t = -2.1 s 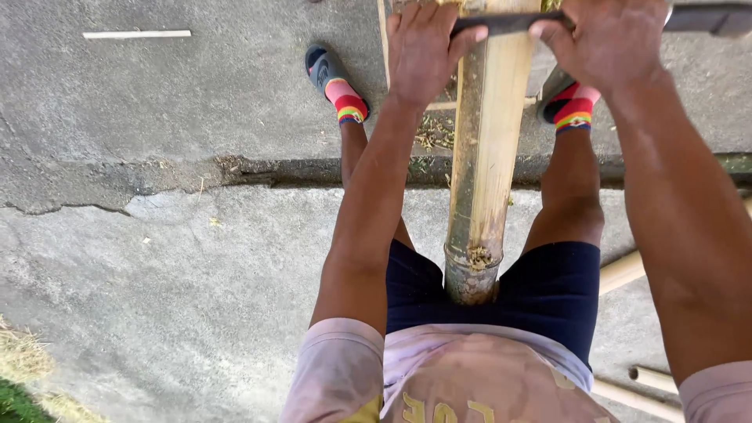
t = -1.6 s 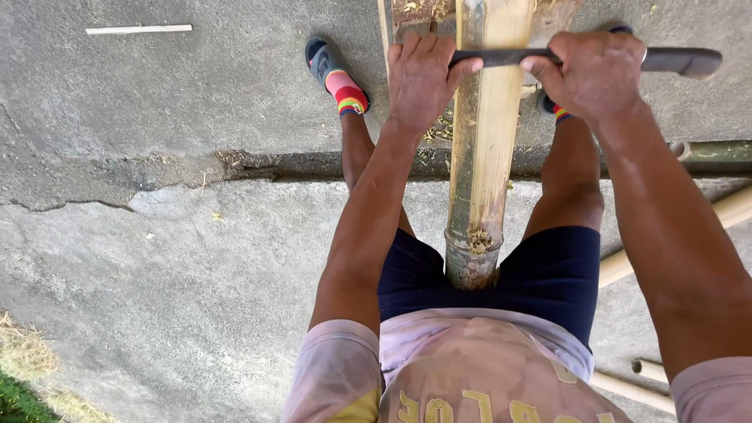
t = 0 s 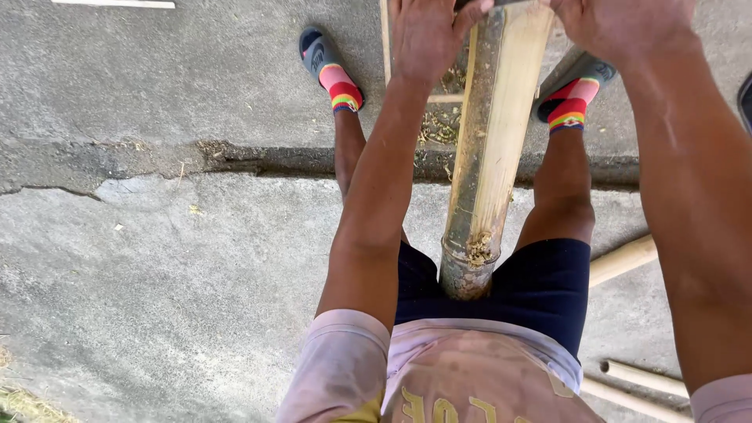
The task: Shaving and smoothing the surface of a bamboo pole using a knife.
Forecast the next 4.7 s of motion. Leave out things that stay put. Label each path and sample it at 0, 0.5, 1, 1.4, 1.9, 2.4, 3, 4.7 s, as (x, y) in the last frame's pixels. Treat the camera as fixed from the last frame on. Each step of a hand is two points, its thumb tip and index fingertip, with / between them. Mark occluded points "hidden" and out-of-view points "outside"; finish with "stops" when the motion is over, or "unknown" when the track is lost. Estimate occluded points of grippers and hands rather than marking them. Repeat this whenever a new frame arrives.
long knife with black handle: hidden hidden (538, 25) (544, 61) (546, 92) (535, 132) (521, 196) (533, 30)

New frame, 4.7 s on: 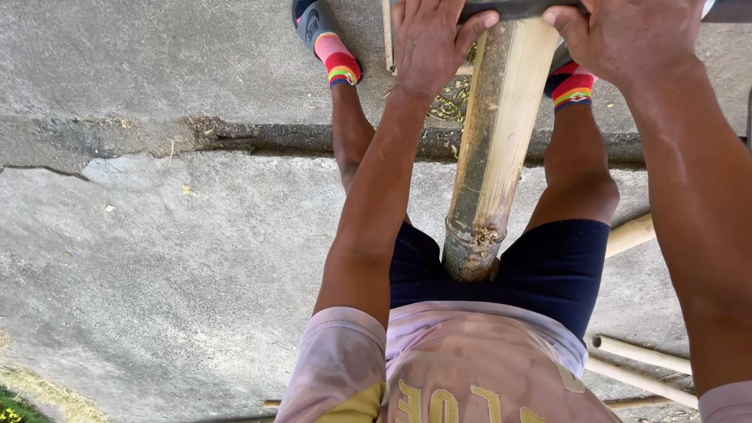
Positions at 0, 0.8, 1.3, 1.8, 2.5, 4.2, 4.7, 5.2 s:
long knife with black handle: (552, 4) (549, 126) (554, 90) (549, 102) (542, 118) hidden hidden hidden
right hand: (558, 20)/(591, 7) (529, 135)/(571, 144) (542, 97)/(589, 105) unknown

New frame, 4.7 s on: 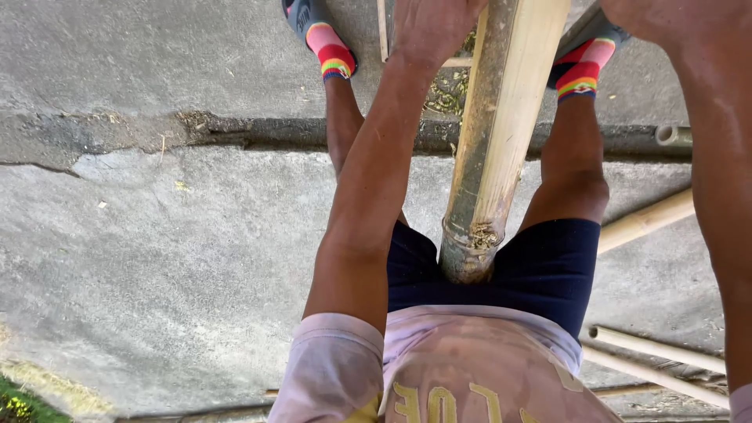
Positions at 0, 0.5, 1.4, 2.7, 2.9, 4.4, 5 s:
long knife with black handle: hidden hidden (556, 79) (556, 46) (556, 40) (545, 30) (507, 173)

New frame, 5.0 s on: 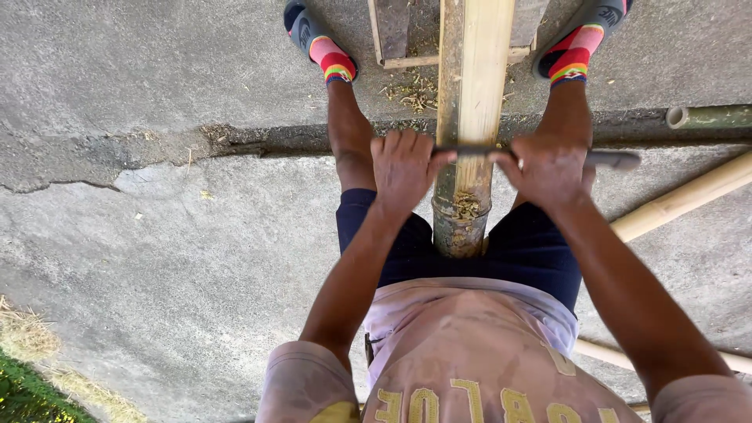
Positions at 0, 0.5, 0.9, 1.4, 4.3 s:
long knife with black handle: (501, 153) (507, 95) (506, 59) (504, 11) (505, 2)
left hand: (456, 157)/(426, 155) (463, 97)/(430, 92) unknown
right hand: (488, 156)/(524, 166) (496, 100)/(533, 113) unknown

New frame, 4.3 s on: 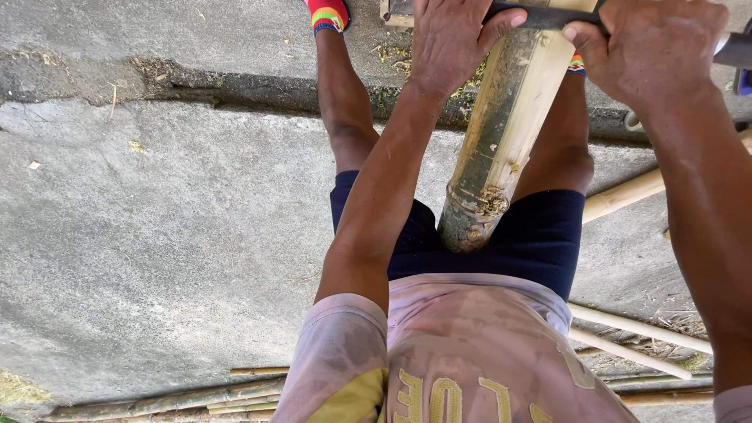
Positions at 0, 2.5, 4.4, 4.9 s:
long knife with black handle: (582, 19) outside hidden outside
right hand: (575, 37)/(624, 37) outside unknown

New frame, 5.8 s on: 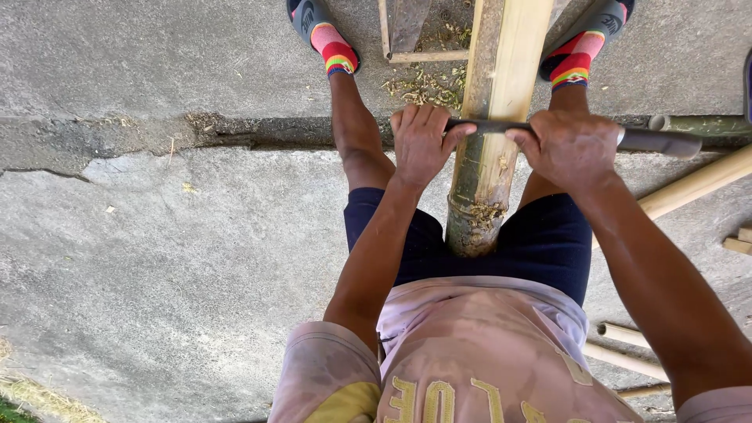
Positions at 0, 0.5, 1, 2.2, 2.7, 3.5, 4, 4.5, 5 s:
long knife with black handle: (525, 129) (520, 161) (573, 75) (537, 99) (523, 101) (521, 54) (572, 51) (530, 32) (524, 15)
thick, partly shaved bamboo pole: (499, 85) (499, 85) (498, 66) (505, 49) (496, 26) (488, 20) (490, 27) (493, 6) (495, 15)
left hand: (474, 129)/(446, 126) (471, 152)/(445, 138) (442, 114)/(460, 123) (449, 145)/(480, 152) (439, 149)/(470, 156) (478, 91)/(447, 94) (516, 91)/(439, 94) (516, 93)/(439, 93) (522, 89)/(444, 92)
right hand: (505, 133)/(546, 142) (529, 180)/(558, 180) (520, 130)/(532, 144) (467, 153)/(516, 143) (462, 157)/(512, 144) (495, 129)/(519, 128) (572, 88)/(597, 93) (552, 28)/(586, 33) (538, 30)/(571, 30)

